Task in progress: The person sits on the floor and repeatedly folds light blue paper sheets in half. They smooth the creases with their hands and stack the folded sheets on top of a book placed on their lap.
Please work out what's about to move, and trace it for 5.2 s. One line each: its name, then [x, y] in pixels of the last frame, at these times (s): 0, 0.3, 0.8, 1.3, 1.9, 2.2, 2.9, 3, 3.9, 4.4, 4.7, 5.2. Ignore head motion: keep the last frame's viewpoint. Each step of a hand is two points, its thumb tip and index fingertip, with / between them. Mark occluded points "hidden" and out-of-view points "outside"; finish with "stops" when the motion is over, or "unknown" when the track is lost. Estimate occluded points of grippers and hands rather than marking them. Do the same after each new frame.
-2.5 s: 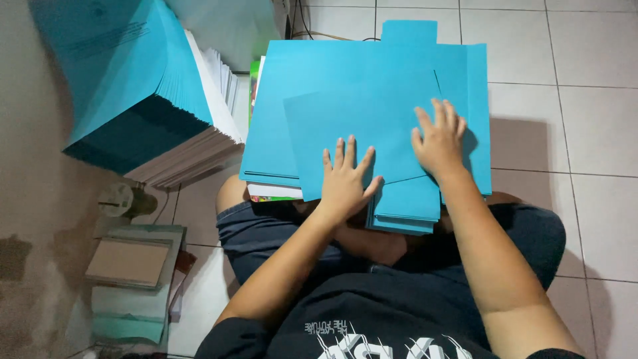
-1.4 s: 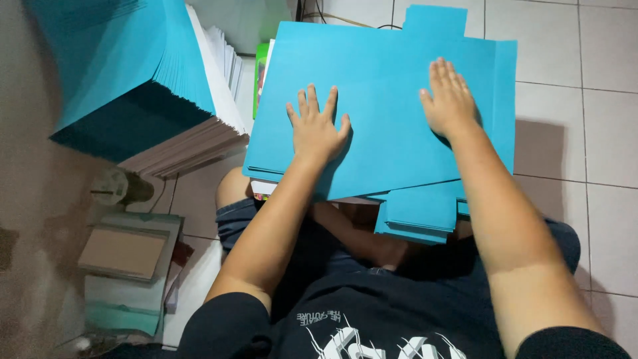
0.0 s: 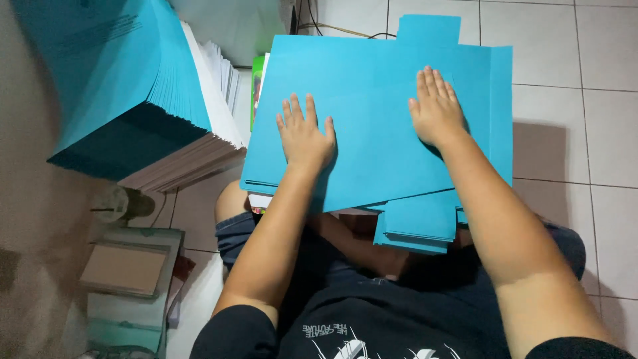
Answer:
light blue paper folder sheet: [374, 140] [382, 144] [378, 141] [394, 99] [31, 82] [67, 84] [75, 83] [76, 81] [89, 48] stops
light blue paper folder sheet: [369, 60] [369, 60] [369, 60] [369, 60] [369, 60] [369, 60] [369, 60] [369, 60] [373, 115] [381, 119] stops
left hand: [330, 119]/[309, 99] [330, 153]/[308, 129] [337, 213]/[348, 185] [261, 213]/[271, 202] outside [51, 144]/[55, 132] [57, 143]/[51, 136] [60, 142]/[52, 135] [385, 217]/[395, 179] [384, 225]/[396, 174] [386, 227]/[395, 165] [387, 217]/[398, 179]
right hand: [411, 101]/[421, 76] [443, 139]/[461, 111] [421, 164]/[439, 132] [375, 222]/[403, 186] [121, 85]/[87, 61] [132, 103]/[122, 100] [139, 95]/[148, 69] [137, 93]/[148, 70] [421, 220]/[420, 195] [416, 235]/[426, 196] [444, 185]/[449, 173] [401, 180]/[411, 151]

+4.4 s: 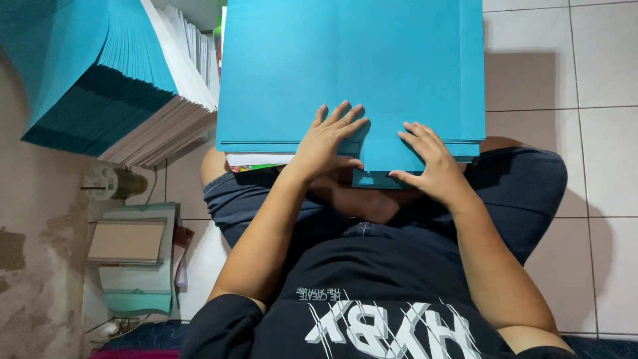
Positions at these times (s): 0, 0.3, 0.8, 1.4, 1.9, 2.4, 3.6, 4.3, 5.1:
light blue paper folder sheet: [351, 65] [352, 59] [348, 61] [358, 52] [360, 48] [269, 65] [258, 79] [261, 75] [335, 103]
left hand: [363, 171]/[368, 119] [365, 172]/[365, 108] [364, 162]/[371, 122] [379, 151]/[370, 126] [373, 138]/[390, 111] [349, 132]/[357, 117] [374, 143]/[369, 107] [383, 155]/[368, 106] [361, 224]/[391, 204]
right hand: [393, 176]/[398, 135] [415, 121]/[420, 110] [376, 124]/[382, 93] [405, 109]/[422, 75] [482, 120]/[501, 96] [433, 126]/[443, 95] [379, 120]/[382, 88] [370, 48]/[373, 16] [470, 106]/[502, 68]

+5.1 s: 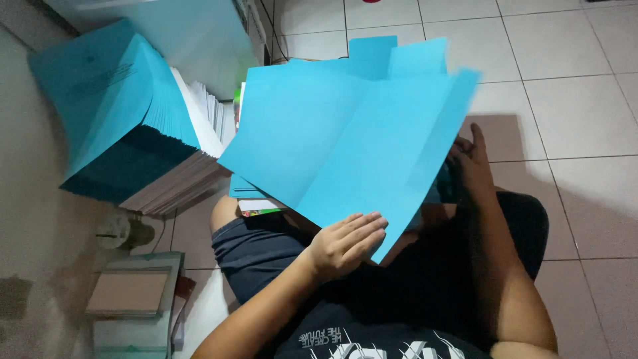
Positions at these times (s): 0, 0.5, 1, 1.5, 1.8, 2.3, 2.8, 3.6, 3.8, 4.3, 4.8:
light blue paper folder sheet: [344, 145] [357, 129] [341, 143] [347, 139] [357, 140] [353, 142] [354, 139] [345, 142] [345, 139] [344, 141] [328, 94]
left hand: [366, 251]/[391, 233] [260, 139]/[256, 129] [345, 177]/[329, 151] [318, 136]/[297, 115] [324, 136]/[311, 112] [316, 129]/[289, 111] [340, 136]/[343, 113] [337, 180]/[324, 154] [347, 194]/[335, 156] [338, 192]/[328, 163] [233, 197]/[238, 181]
right hand: [451, 155]/[474, 125] [434, 117]/[445, 104] [399, 131]/[401, 120] [380, 130]/[391, 104] [323, 132]/[317, 112] [391, 134]/[402, 110] [342, 127]/[348, 103] [383, 155]/[406, 132] [366, 161]/[378, 134] [411, 141]/[435, 123] [370, 168]/[384, 121]

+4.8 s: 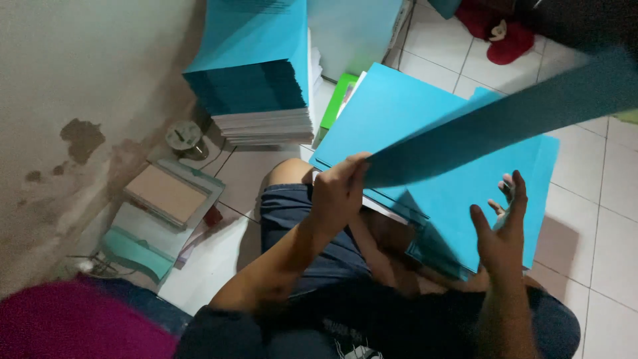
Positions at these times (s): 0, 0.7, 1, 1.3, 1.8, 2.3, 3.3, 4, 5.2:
light blue paper folder sheet: [498, 125] [251, 23] [247, 38] [244, 40] [264, 30] stops
light blue paper folder sheet: [424, 120] [424, 120] [424, 120] [424, 120] [424, 120] [428, 157] stops
left hand: [362, 166]/[371, 154] [203, 24]/outside [217, 73]/[200, 55] [205, 66]/[196, 57] [207, 72]/[174, 59] [428, 236]/[445, 205] [422, 244]/[448, 204] [438, 220]/[442, 212] [434, 232]/[437, 221]
right hand: [475, 206]/[516, 173] [310, 38]/[305, 33] [285, 50]/[287, 43] [275, 58]/[283, 46] [295, 73]/[309, 41] [455, 249]/[460, 226] [479, 235]/[477, 232] [479, 236]/[477, 232] [457, 244]/[463, 236]

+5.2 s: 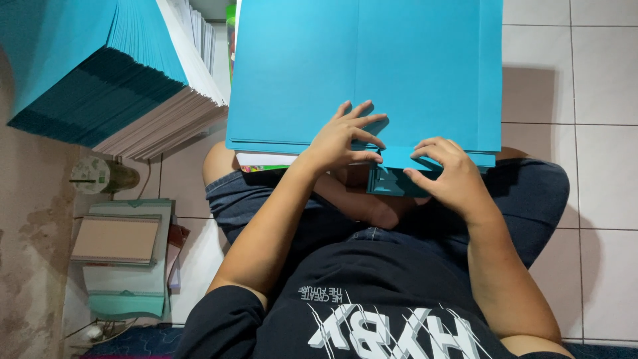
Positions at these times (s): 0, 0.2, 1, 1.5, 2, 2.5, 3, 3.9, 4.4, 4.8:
light blue paper folder sheet: [364, 65] [363, 66] [365, 64] [366, 64] [362, 65] [353, 51] [315, 57] [313, 58] [312, 66] [311, 63]
left hand: [383, 165]/[383, 150] [384, 167]/[385, 148] [377, 141]/[391, 127] [367, 133]/[383, 119] [391, 150]/[384, 126] [383, 128]/[388, 118] [374, 142]/[382, 114] [390, 157]/[411, 131] [398, 159]/[410, 128] [391, 156]/[410, 126]
right hand: [407, 172]/[411, 160] [405, 176]/[408, 161] [393, 135]/[406, 105] [388, 129]/[394, 97] [405, 128]/[419, 98] [421, 143]/[407, 123] [480, 132]/[461, 107] [412, 121]/[422, 87] [417, 23]/outside [416, 41]/[428, 9]

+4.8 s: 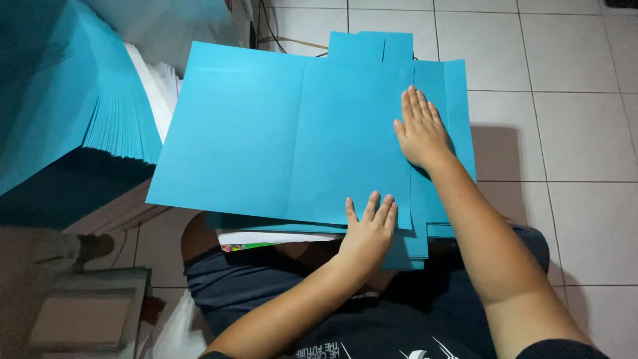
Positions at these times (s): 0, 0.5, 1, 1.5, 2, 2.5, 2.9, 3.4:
light blue paper folder sheet: [297, 135] [359, 216] [376, 170] [350, 162] [355, 158] [355, 155] stops
left hand: [377, 233]/[394, 206] [420, 322]/[438, 300] [268, 178]/[265, 163] [360, 211]/[341, 172] [315, 154]/[288, 126] [331, 153]/[311, 120] [337, 156]/[308, 123] [307, 150]/[287, 125]
right hand: [396, 123]/[405, 95] [496, 209]/[488, 181] [462, 165]/[467, 162] [415, 152]/[423, 132] [389, 163]/[404, 129] [375, 112]/[394, 83] [424, 180]/[431, 148] [388, 118]/[404, 87]

